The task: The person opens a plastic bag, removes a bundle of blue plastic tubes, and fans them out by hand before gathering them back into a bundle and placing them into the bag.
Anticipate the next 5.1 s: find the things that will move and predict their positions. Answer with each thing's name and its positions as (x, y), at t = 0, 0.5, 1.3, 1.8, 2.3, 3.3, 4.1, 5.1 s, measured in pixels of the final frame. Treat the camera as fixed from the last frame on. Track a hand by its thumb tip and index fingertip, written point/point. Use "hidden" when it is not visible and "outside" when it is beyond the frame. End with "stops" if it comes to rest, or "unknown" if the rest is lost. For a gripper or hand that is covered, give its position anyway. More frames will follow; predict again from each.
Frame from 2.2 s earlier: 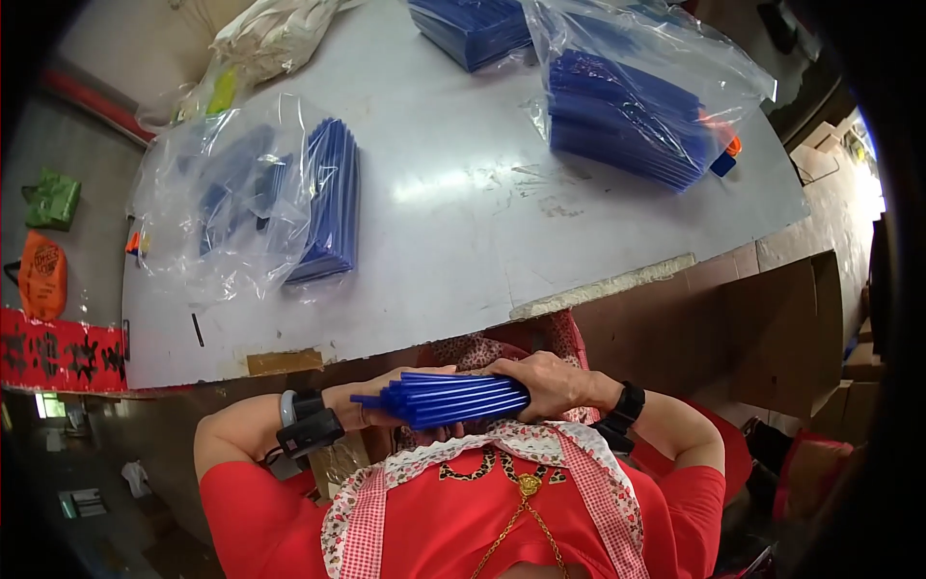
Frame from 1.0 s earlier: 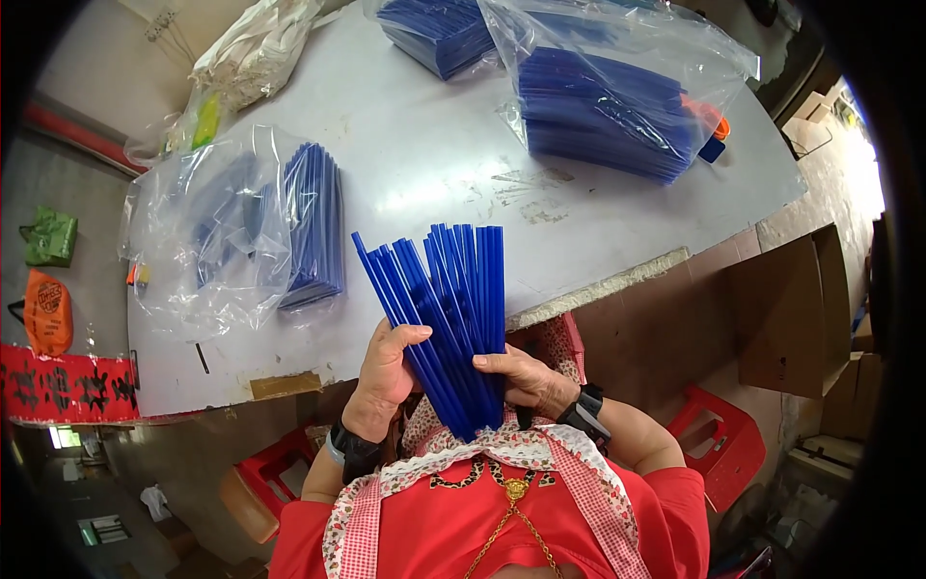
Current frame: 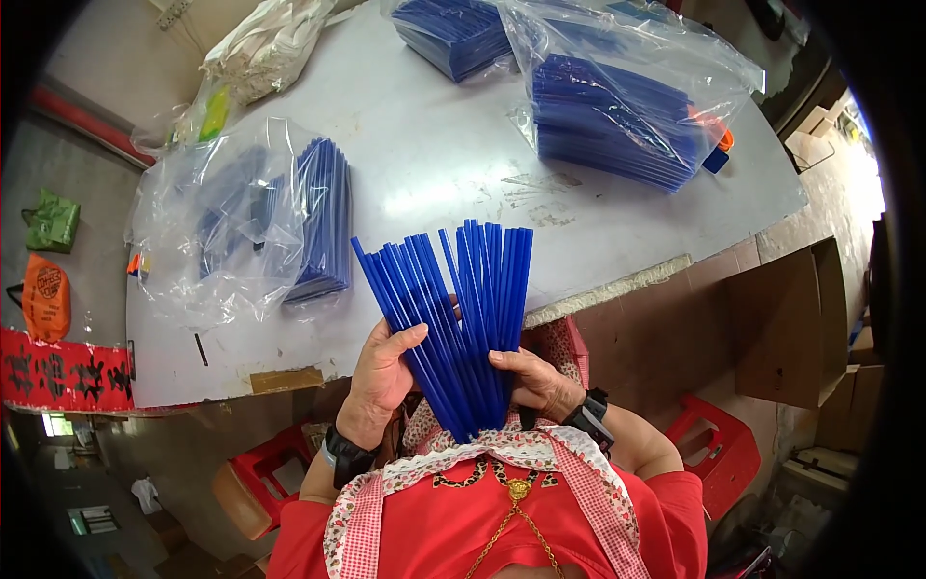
bundle of blue plastic tubes: (454, 327) (438, 339) (435, 331) (441, 327) (443, 332) (459, 304) outside hidden
left hand: (425, 327)/(432, 295) (448, 332)/(440, 304) (427, 330)/(429, 306) (461, 346)/(468, 307) (456, 349)/(469, 305) (477, 323)/(479, 273) (591, 28)/(610, 24) (186, 171)/(192, 171)

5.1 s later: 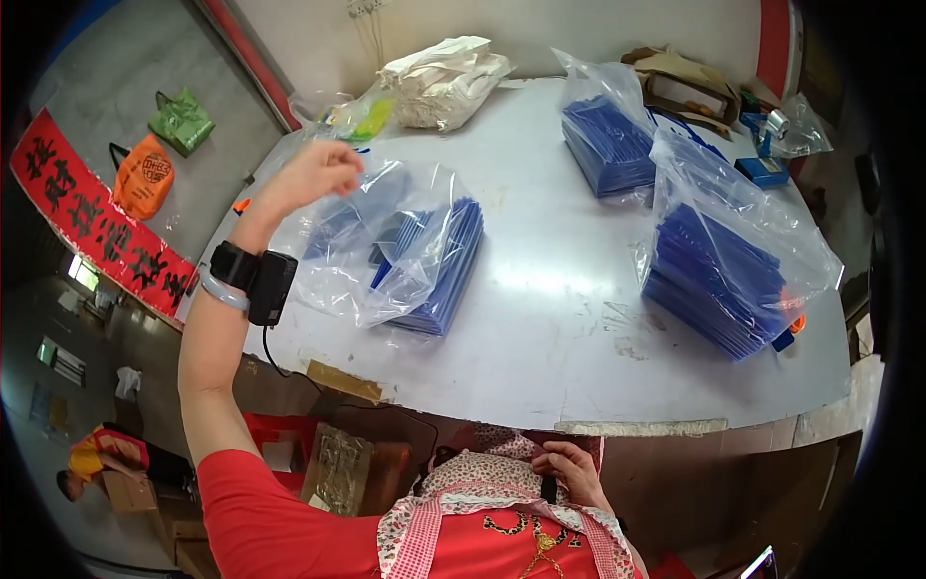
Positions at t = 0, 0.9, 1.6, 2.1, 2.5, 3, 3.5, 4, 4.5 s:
bundle of blue plastic tubes: hidden (409, 236) (415, 255) (530, 419) (518, 414) stops
left hand: (357, 173)/(360, 175) (412, 247)/(397, 232) (458, 313)/(461, 259) (536, 433)/(545, 402) (511, 421)/(522, 397) (504, 417)/(513, 396) unknown
right hand: (554, 453)/(545, 444) (547, 448)/(538, 447) (568, 437)/(560, 411) (562, 407)/(547, 388) (566, 401)/(540, 388) (581, 396)/(544, 382) unknown

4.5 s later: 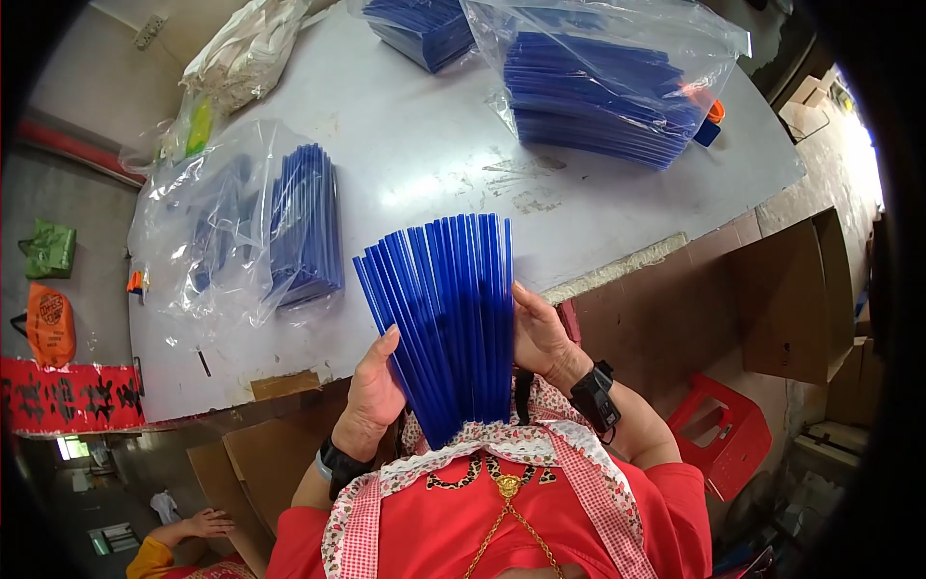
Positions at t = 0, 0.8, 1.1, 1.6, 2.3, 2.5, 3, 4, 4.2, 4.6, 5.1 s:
left hand: (390, 328)/(417, 310) (357, 328)/(416, 312) (355, 330)/(414, 312) (358, 332)/(411, 311) (437, 353)/(411, 307) (427, 356)/(412, 314) (459, 343)/(425, 300) (435, 350)/(428, 313) (448, 347)/(431, 308) (445, 348)/(426, 306) (457, 345)/(431, 306)
right hand: (514, 282)/(477, 277) (517, 283)/(480, 282) (520, 283)/(484, 286) (520, 285)/(485, 286) (496, 299)/(458, 297) (498, 298)/(460, 296) (453, 321)/(438, 311) (477, 309)/(440, 310) (463, 314)/(438, 316) (473, 307)/(448, 315) (467, 311)/(439, 319)

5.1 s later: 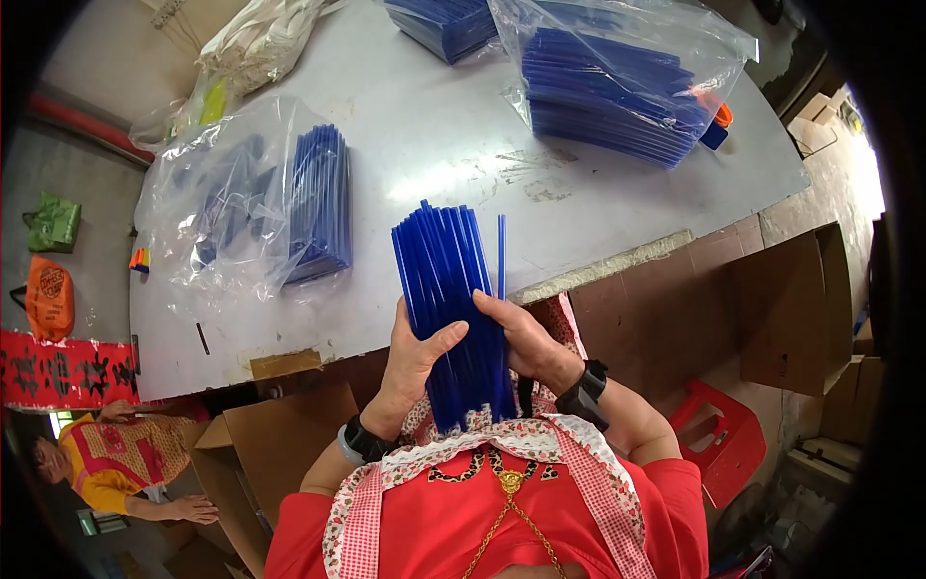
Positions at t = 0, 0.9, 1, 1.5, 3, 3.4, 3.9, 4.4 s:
bundle of blue plastic tubes: (456, 314) (455, 313) (452, 295) (490, 315) (496, 377) (492, 379) (520, 317) (466, 310)
left hand: (465, 324)/(440, 285) (463, 320)/(452, 281) (473, 314)/(461, 269) (500, 356)/(514, 310) (528, 349)/(533, 384) (526, 339)/(521, 378) (508, 348)/(523, 325) (470, 280)/(469, 257)
right hand: (476, 292)/(446, 300) (489, 273)/(452, 276) (477, 269)/(454, 255) (489, 323)/(503, 265) (542, 382)/(522, 349) (535, 402)/(520, 358) (540, 387)/(529, 337) (468, 329)/(455, 312)

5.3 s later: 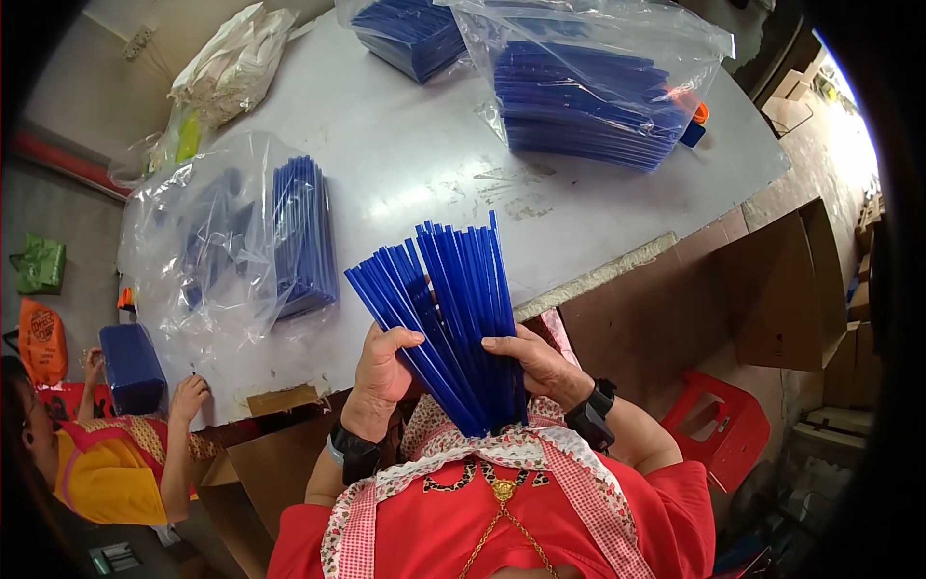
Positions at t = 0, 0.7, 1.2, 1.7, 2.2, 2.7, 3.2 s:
left hand: (418, 336)/(424, 287) (415, 341)/(425, 291) (442, 320)/(429, 289) (432, 323)/(422, 295) (428, 331)/(422, 294) (440, 316)/(443, 285) (439, 325)/(424, 287)
right hand: (484, 340)/(465, 322) (495, 339)/(478, 316) (475, 348)/(461, 325) (488, 331)/(465, 330) (485, 337)/(459, 336) (454, 354)/(460, 306) (456, 348)/(445, 317)

